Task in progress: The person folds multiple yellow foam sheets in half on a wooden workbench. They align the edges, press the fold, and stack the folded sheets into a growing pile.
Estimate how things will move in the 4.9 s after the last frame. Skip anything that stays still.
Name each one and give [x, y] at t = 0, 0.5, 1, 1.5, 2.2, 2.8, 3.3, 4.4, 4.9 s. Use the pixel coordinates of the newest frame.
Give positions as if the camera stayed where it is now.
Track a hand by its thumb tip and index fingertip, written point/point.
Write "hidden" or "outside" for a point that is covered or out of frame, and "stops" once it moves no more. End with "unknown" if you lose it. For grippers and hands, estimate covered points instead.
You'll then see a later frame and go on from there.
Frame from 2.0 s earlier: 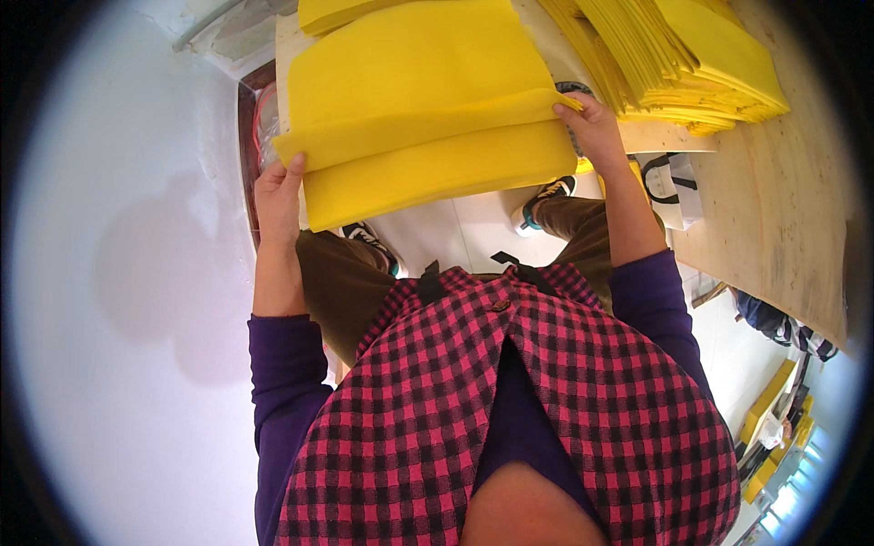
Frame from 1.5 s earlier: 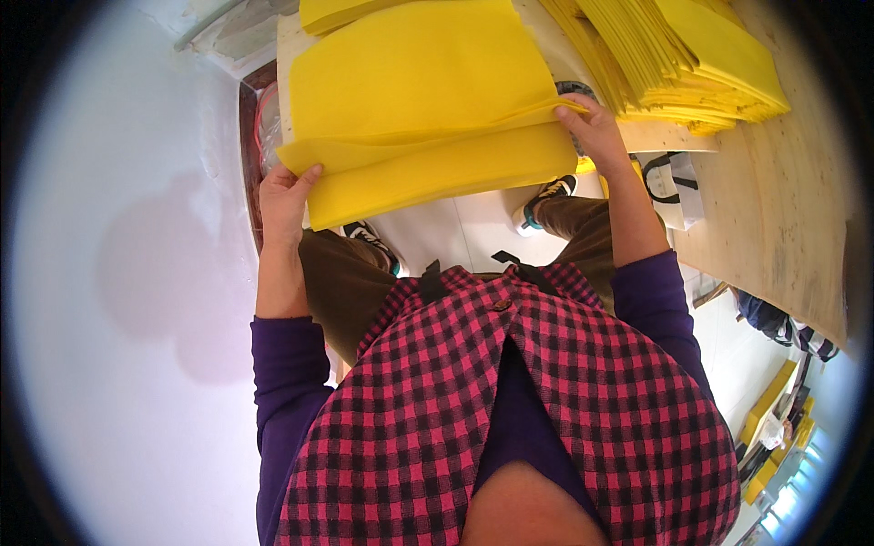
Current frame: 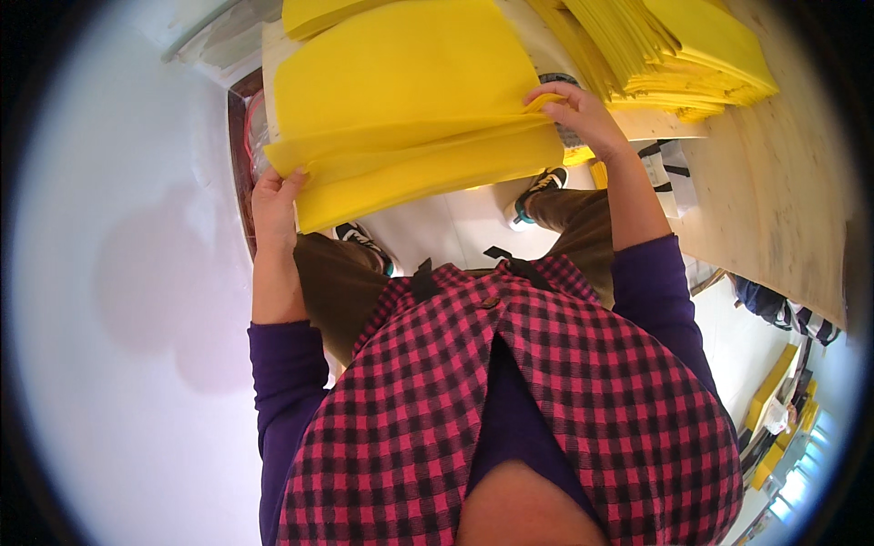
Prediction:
bunch of yellow foam sheets: [404, 76] [412, 78] [408, 77] [406, 80] [406, 88] [412, 96] [407, 96] [404, 76] [403, 74]
left hand: [301, 168]/[301, 158] [297, 166]/[301, 154] [259, 172]/[295, 160] [260, 181]/[295, 158] [297, 185]/[303, 171] [301, 190]/[305, 171] [303, 195]/[309, 176] [283, 147]/[292, 142] [277, 144]/[287, 156]
right hand: [541, 107]/[533, 100] [540, 122]/[532, 102] [534, 100]/[532, 92] [534, 95]/[533, 92] [540, 124]/[536, 111] [541, 139]/[534, 110] [543, 127]/[534, 108] [521, 72]/[530, 79] [524, 72]/[531, 80]

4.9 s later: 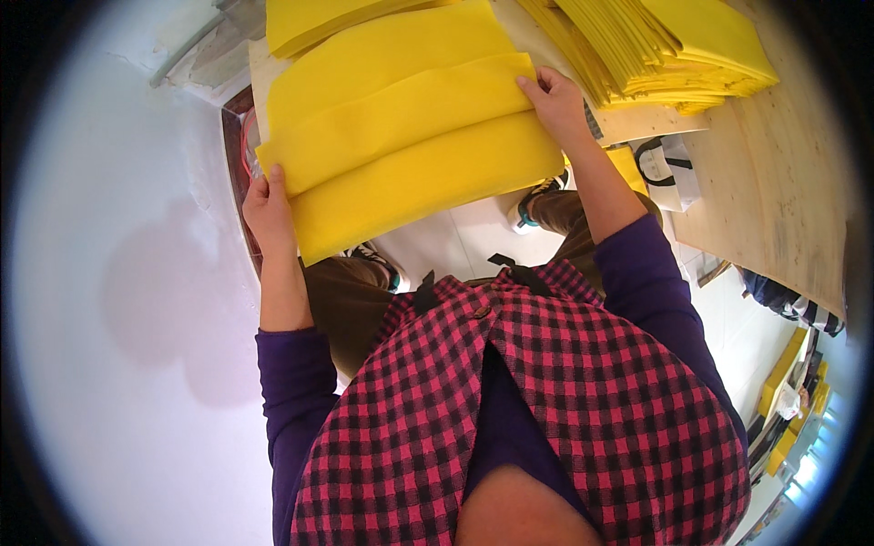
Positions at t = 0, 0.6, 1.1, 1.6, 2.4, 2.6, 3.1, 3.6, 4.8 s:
left hand: [275, 167]/[286, 178] [282, 166]/[289, 184] [287, 163]/[288, 182] [286, 163]/[288, 178] [386, 123]/[376, 94] [464, 112]/[441, 79] [340, 146]/[301, 128] [342, 145]/[303, 126] [268, 187]/[285, 176]
right hand: [518, 77]/[526, 85] [517, 83]/[527, 80] [525, 77]/[542, 59] [355, 163]/[358, 112] [457, 114]/[475, 72] [459, 116]/[476, 74] [453, 117]/[475, 75] [441, 131]/[460, 84] [550, 82]/[533, 87]

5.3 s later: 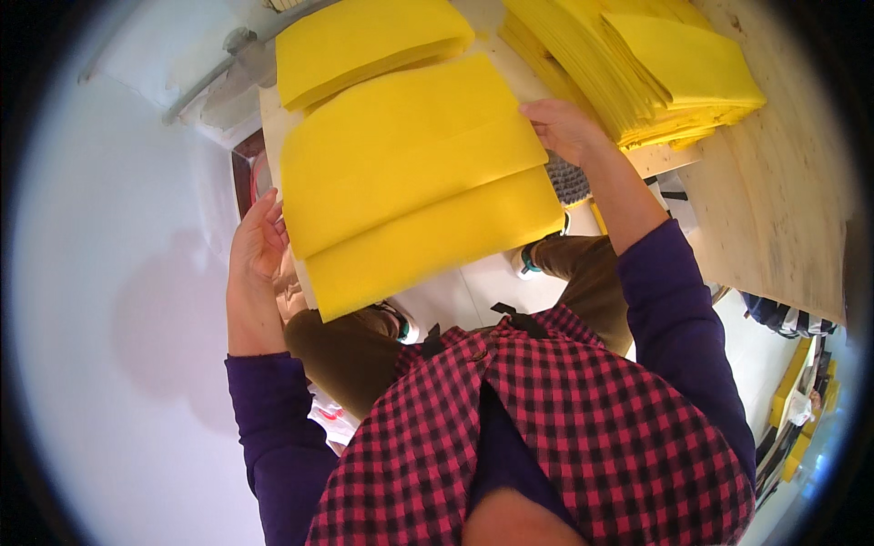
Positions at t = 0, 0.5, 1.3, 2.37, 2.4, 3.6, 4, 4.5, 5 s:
bunch of yellow foam sheets: [410, 147] [405, 148] [412, 167] [414, 155] [415, 154] [407, 156] stops
left hand: [269, 194]/[280, 188] [283, 161]/[288, 150] [287, 198]/[286, 191] [367, 172]/[361, 141] [367, 172]/[361, 142] [372, 171]/[364, 140] [374, 174]/[366, 143] [378, 176]/[370, 146] [432, 142]/[407, 113]
right hand: [521, 104]/[510, 110] [486, 86]/[488, 90] [502, 105]/[500, 103] [512, 99]/[501, 90] [516, 97]/[504, 86] [528, 102]/[520, 86] [385, 148]/[401, 101] [441, 145]/[468, 104] [448, 142]/[477, 100]

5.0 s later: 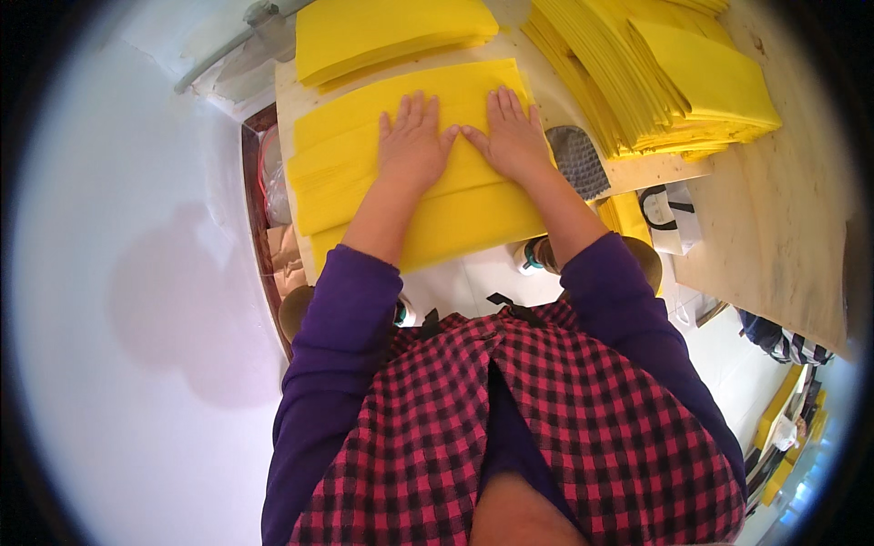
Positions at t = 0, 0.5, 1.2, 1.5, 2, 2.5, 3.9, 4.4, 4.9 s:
bunch of yellow foam sheets: [421, 136] [418, 138] [420, 138] [419, 136] [421, 136] [415, 134] [534, 16] outside [441, 153]
left hand: [447, 127]/[425, 96] [333, 160]/[300, 144] [294, 204]/[266, 180] [299, 202]/[271, 176] [312, 198]/[289, 168] [305, 162]/[291, 133] [196, 33]/[193, 23] unknown
right hand: [463, 129]/[495, 90] [467, 121]/[492, 90] [478, 110]/[480, 94] [486, 95]/[481, 85] [481, 84]/[469, 72] [484, 75]/[476, 64] [708, 23]/outside [761, 41]/[746, 14] [543, 90]/[528, 72]

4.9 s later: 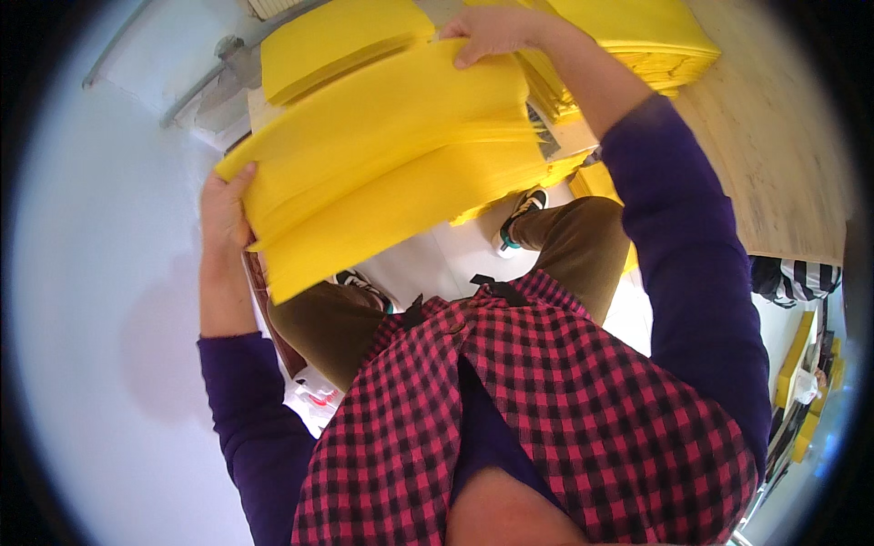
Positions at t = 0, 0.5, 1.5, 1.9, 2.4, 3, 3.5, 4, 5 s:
bunch of yellow foam sheets: [382, 136] [384, 171] [392, 171] [391, 171] [387, 162] [386, 161] [377, 157] stops
left hand: [249, 162]/[249, 150] [282, 172]/[278, 160] [273, 174]/[266, 161] [269, 172]/[266, 162] [236, 172]/[258, 162] [251, 175]/[254, 173] [268, 222]/[271, 212] [275, 245]/[281, 233] [278, 249]/[284, 235]
right hand: [460, 65]/[447, 55] [449, 99]/[439, 81] [476, 127]/[464, 112] [469, 114]/[467, 109] [452, 65]/[454, 62] [449, 80]/[442, 67] [453, 177]/[447, 152] [468, 175]/[466, 150] [481, 183]/[479, 161]

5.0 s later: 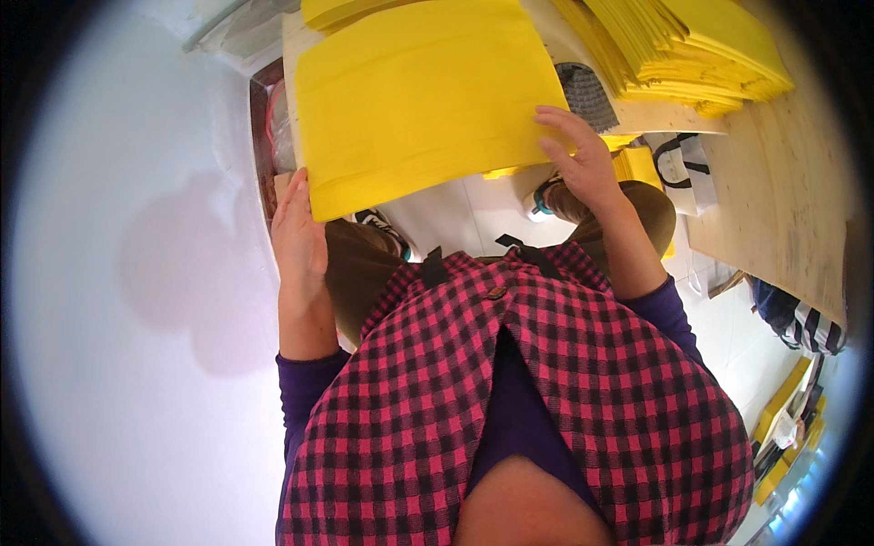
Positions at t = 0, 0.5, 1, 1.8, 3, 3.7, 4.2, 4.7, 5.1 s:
bunch of yellow foam sheets: [426, 98] [429, 96] [431, 95] [427, 80] [426, 85] [422, 75] [424, 75] [421, 71] [423, 67]
left hand: [298, 183]/[306, 168] [296, 186]/[294, 166] [307, 187]/[292, 161] [283, 181]/[268, 155] [315, 180]/[317, 162] [311, 152]/[312, 155] [307, 148]/[302, 148] [405, 121]/[414, 88] [410, 126]/[414, 92]
right hand: [539, 144]/[540, 120] [483, 184]/[480, 136] [411, 189]/[394, 145] [416, 138]/[415, 137] [568, 120]/[554, 103] [544, 78]/[541, 74] [545, 79]/[551, 80] [543, 77]/[550, 77] [491, 86]/[499, 49]

